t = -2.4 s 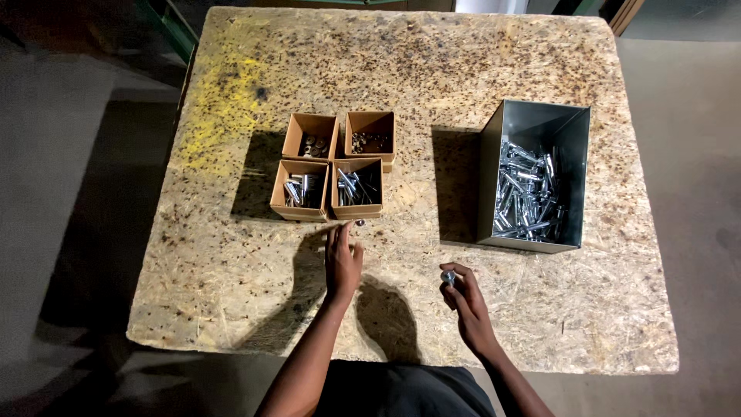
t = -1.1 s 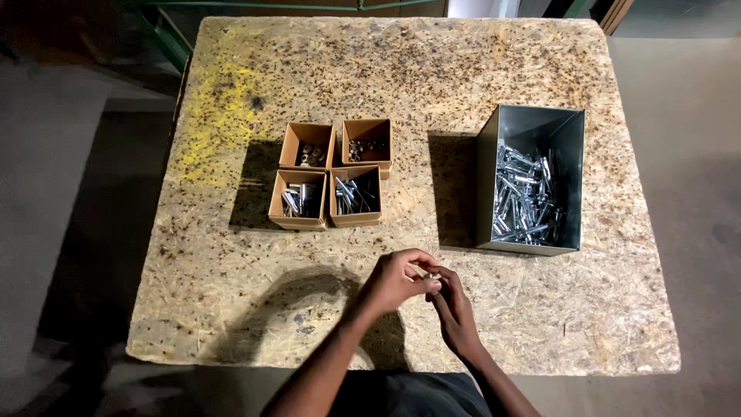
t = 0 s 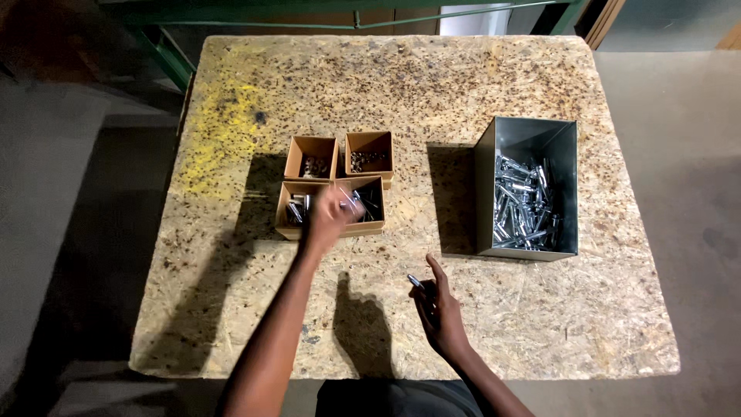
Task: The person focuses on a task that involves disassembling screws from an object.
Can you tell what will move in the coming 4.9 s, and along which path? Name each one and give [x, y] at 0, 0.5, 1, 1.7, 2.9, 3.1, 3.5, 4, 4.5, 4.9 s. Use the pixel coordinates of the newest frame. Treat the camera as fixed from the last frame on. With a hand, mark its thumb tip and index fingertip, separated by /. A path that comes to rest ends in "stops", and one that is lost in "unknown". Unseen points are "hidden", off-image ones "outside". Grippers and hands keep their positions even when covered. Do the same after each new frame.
silver threaded bolt: [416, 283] [402, 294] [403, 298] [393, 251] hidden hidden hidden hidden hidden hidden
silver threaded bolt: hidden hidden hidden hidden hidden hidden [442, 285] [431, 292] stops
silver metal sleeve: [417, 284] [399, 291] [298, 207] hidden hidden hidden hidden hidden hidden hidden
left hand: [364, 206]/[352, 201] [400, 294]/[396, 287] [296, 212]/[276, 199] [392, 247]/[388, 246] [412, 290]/[413, 281] [433, 289]/[433, 277] [436, 286]/[443, 280] [417, 291]/[414, 297] [420, 295]/[417, 288] [396, 259]/[390, 261]
right hand: [415, 296]/[429, 257] [397, 303]/[408, 260] [398, 309]/[408, 270] [421, 316]/[430, 274] [513, 217]/[511, 210] [500, 219]/[506, 216] [446, 289]/[442, 284] [434, 295]/[430, 290] [427, 299]/[423, 293] [431, 296]/[428, 289]

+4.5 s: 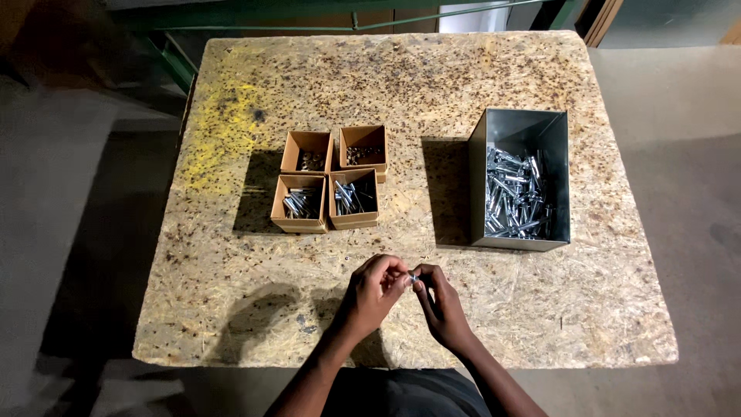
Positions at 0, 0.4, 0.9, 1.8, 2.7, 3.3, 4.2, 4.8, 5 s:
silver threaded bolt: [415, 278] [417, 275] [418, 274] [401, 275] [394, 279] [383, 234] hidden hidden hidden
silver threaded bolt: hidden hidden hidden hidden hidden hidden hidden [464, 256] [451, 268]
silver metal sleeve: hidden hidden hidden [402, 276] [336, 221] [294, 185] stops
left hand: [408, 279]/[405, 272] [384, 245]/[380, 248] [398, 222]/[402, 216] [343, 167]/[332, 155] [285, 186]/[270, 171] [371, 222]/[375, 219] [421, 296]/[424, 283] [451, 263]/[460, 251] [446, 265]/[453, 259]
right hand: [416, 284]/[412, 279] [420, 282]/[417, 275] [421, 281]/[418, 276] [406, 278]/[401, 271] [403, 278]/[395, 273] [420, 278]/[416, 259] [502, 223]/[517, 218] [468, 264]/[469, 257] [453, 274]/[454, 252]

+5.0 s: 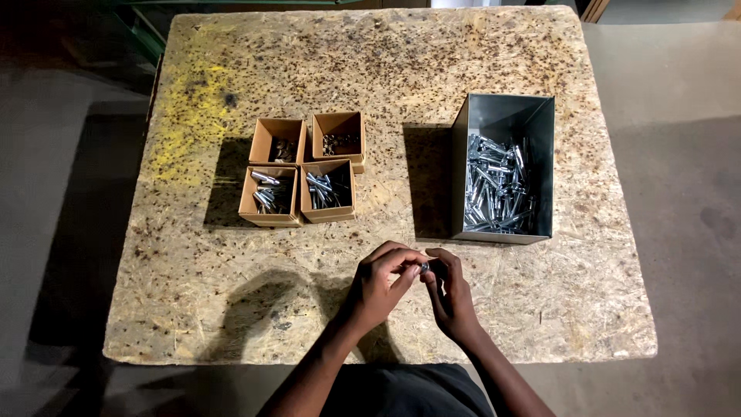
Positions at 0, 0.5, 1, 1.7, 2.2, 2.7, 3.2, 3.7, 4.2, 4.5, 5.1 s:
silver threaded bolt: [425, 268] [410, 265] [405, 266] [397, 268] [390, 276] [388, 283] [389, 277] [387, 272] hidden hidden hidden
silver metal sleeve: hidden hidden hidden hidden [391, 279] [384, 278] [269, 180] hidden hidden hidden hidden
left hand: [418, 265]/[426, 259] [402, 271]/[411, 256] [373, 254]/[372, 261] [400, 277]/[402, 259] [298, 156]/[264, 118] [389, 280]/[392, 278] [266, 183]/[248, 164] [379, 255]/[381, 260] [331, 223]/[321, 197] [362, 273]/[358, 248] [382, 276]/[386, 262]
right hand: [429, 272]/[430, 250] [417, 270]/[417, 245] [407, 274]/[408, 251] [398, 276]/[405, 249] [393, 282]/[397, 258] [393, 293]/[396, 260] [395, 291]/[389, 270] [394, 292]/[398, 262] [437, 269]/[437, 255] [504, 214]/[494, 202] [487, 213]/[490, 200]

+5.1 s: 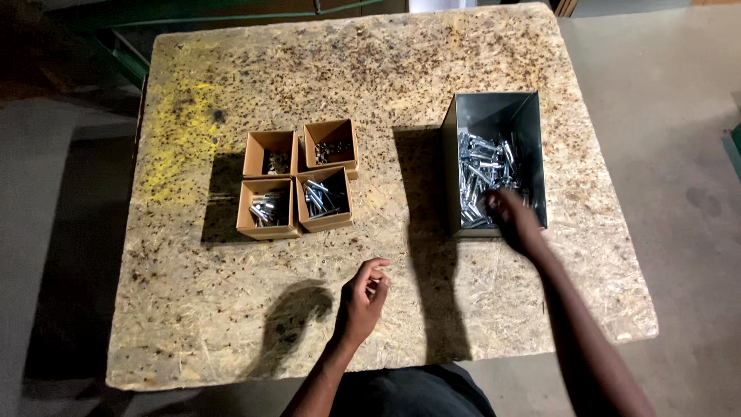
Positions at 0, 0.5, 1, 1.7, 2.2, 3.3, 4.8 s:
silver threaded bolt: [491, 200] [408, 278] [391, 292] [383, 292] [381, 295] [395, 290] [378, 294]
silver metal sleeve: hidden hidden hidden hidden hidden [400, 292] [297, 214]
left hand: [385, 279]/[388, 265] [401, 279]/[405, 271] [387, 276]/[378, 291] [360, 279]/[371, 265] [372, 302]/[382, 284] [336, 160]/[326, 158] [282, 203]/[285, 199]
right hand: [482, 209]/[484, 196] [408, 286]/[401, 272] [389, 298]/[387, 279] [386, 298]/[384, 271] [383, 301]/[383, 273] [394, 296]/[391, 282] [375, 302]/[376, 285]

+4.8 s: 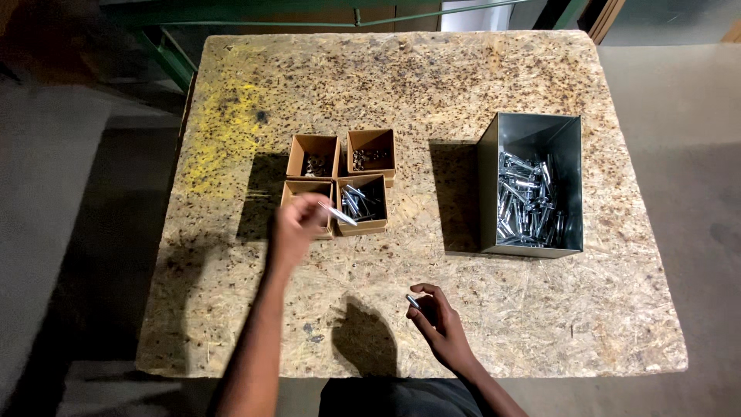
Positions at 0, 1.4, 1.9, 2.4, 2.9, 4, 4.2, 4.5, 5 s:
silver threaded bolt: hidden hidden [501, 208] [467, 281] [450, 285] [436, 295] [430, 297] stops
left hand: [329, 205]/[330, 201] [409, 275]/[412, 267] [432, 301]/[438, 294] [461, 289]/[474, 267] [438, 290]/[430, 289] [425, 296]/[431, 289] [414, 285]/[407, 296] [413, 293]/[409, 279] [413, 299]/[417, 290]
right hand: [410, 310]/[411, 293] [512, 238]/[515, 229] [501, 217]/[496, 208] [465, 292]/[468, 261] [449, 297]/[455, 264] [432, 303]/[427, 279] [429, 304]/[420, 287] stops

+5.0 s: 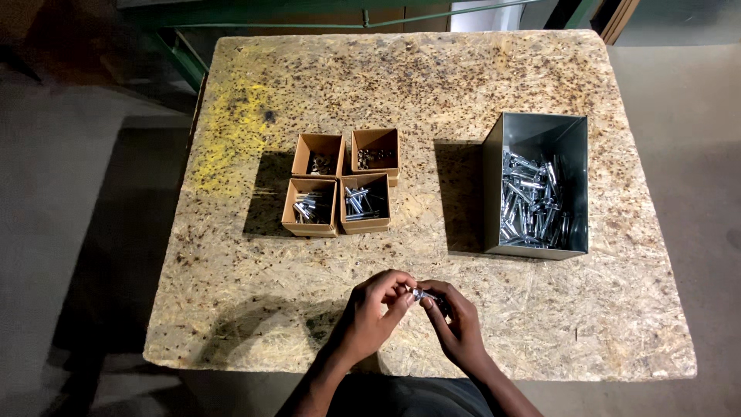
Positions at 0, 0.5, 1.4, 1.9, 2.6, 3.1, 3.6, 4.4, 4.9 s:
silver metal sleeve: [428, 297] [432, 293] [420, 282] [421, 282] [319, 183] hidden hidden hidden hidden
left hand: [410, 296]/[414, 287] [390, 238]/[389, 246] [383, 236]/[384, 232] [416, 281]/[418, 273] [305, 173]/[307, 174] [424, 278]/[420, 279] [357, 201]/[330, 184] [413, 281]/[410, 272] [439, 274]/[447, 264]
right hand: [424, 301]/[418, 287] [426, 298]/[421, 286] [418, 288]/[419, 276] [421, 290]/[420, 278] [424, 292]/[423, 281] [425, 296]/[432, 285] [434, 294]/[437, 273] [516, 206]/[514, 206] [445, 290]/[441, 269]

